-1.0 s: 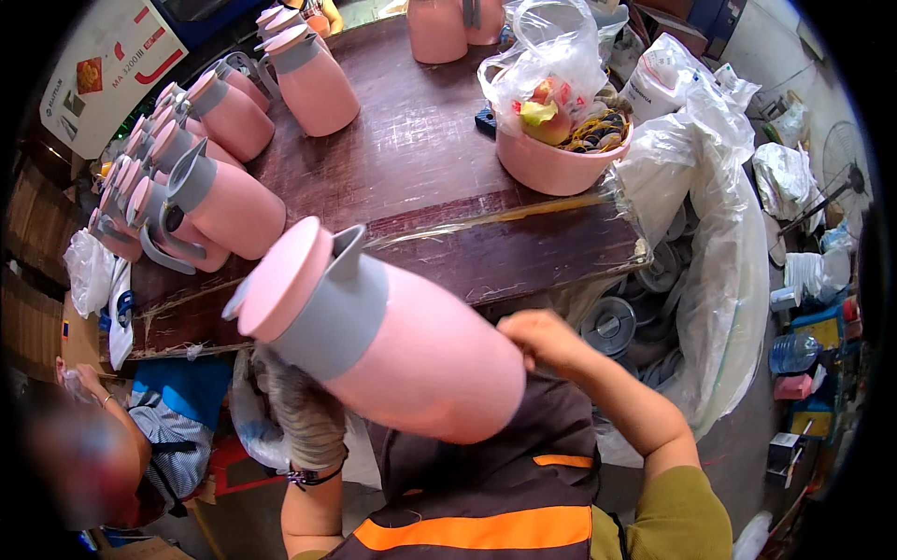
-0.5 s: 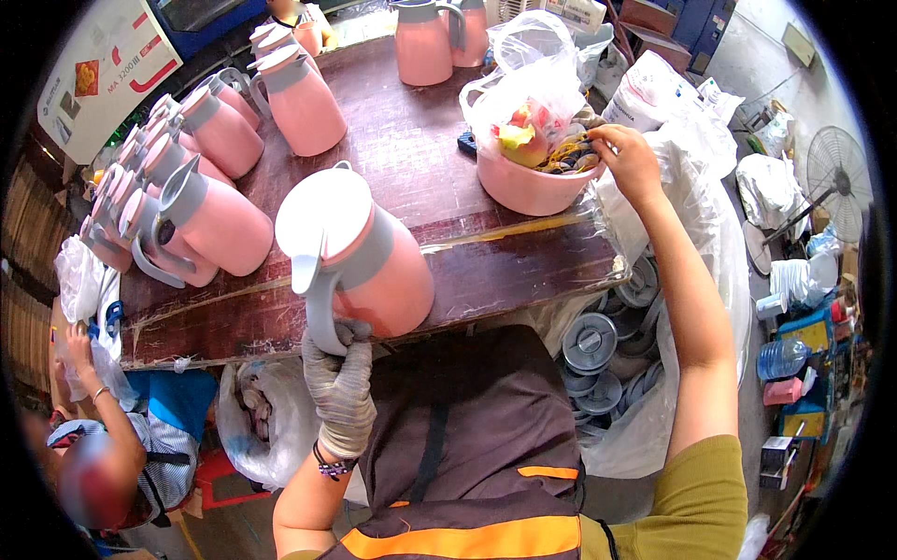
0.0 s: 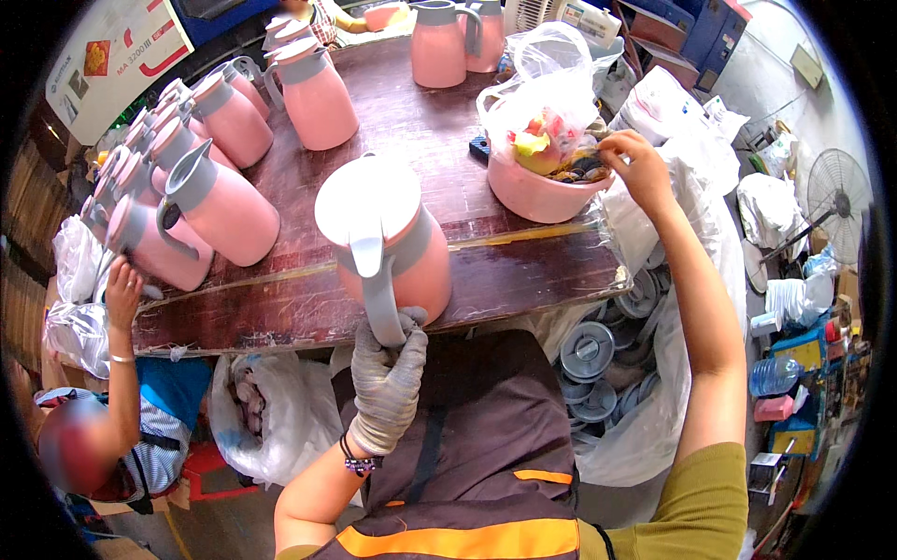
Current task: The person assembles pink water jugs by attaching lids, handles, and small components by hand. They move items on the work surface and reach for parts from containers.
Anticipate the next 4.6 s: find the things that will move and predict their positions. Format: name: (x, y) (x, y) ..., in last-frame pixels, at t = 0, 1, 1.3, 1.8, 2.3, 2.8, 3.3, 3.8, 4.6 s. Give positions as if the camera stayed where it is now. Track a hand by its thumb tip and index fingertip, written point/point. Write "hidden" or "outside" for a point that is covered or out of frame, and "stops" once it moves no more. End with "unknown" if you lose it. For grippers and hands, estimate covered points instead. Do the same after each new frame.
pink jug with pink lid: (387, 245) (392, 244) (389, 246) (388, 248) (373, 261) (373, 261) (375, 269) (357, 261) (201, 207)
round tag with yellow string: hidden (590, 136) (540, 212) (510, 249) (466, 302) (404, 317) (260, 261) (376, 284) hidden
left hand: (418, 337)/(405, 324) (413, 343)/(430, 317) (417, 330)/(420, 309) (425, 327)/(420, 304) (363, 328)/(387, 296) (422, 338)/(398, 296) (260, 267)/(267, 272) (464, 357)/(461, 332) (285, 247)/(255, 229)
right hand: (605, 150)/(604, 145) (594, 124)/(596, 125) (546, 191)/(552, 194) (445, 310)/(445, 297) (506, 298)/(469, 285) (427, 312)/(434, 308) (440, 334)/(437, 319) (392, 337)/(386, 306) (401, 220)/(402, 200)

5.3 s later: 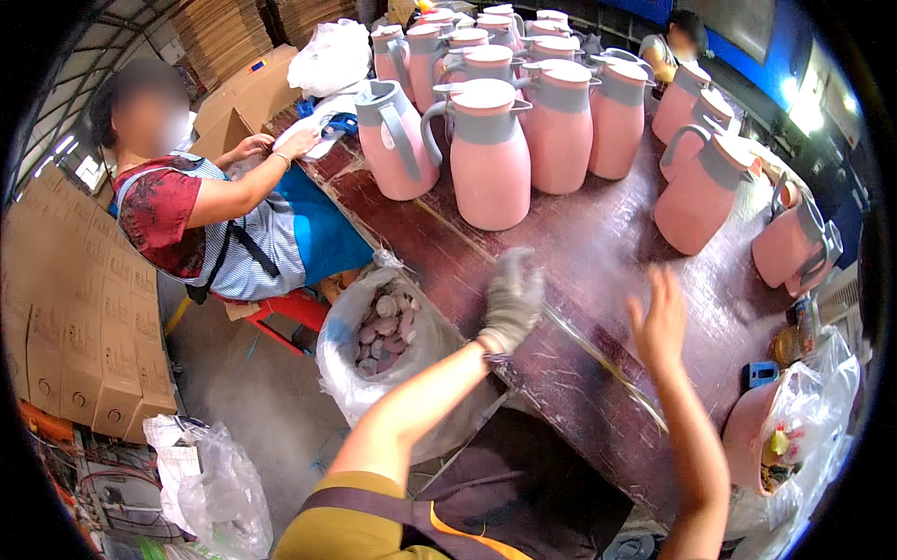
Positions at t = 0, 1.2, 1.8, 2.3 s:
pink jug with open grey top: (395, 141) (561, 515) (571, 524) (543, 509)
round grey lid insert: (631, 557) (631, 557) (606, 528) (580, 501)
left hand: (533, 269)/(523, 249) (534, 492)/(533, 477) (557, 542)/(579, 513) (436, 417)/(432, 410)
right hand: (643, 298)/(662, 270) outside/(610, 555) (577, 547)/(605, 531) (554, 520)/(577, 519)

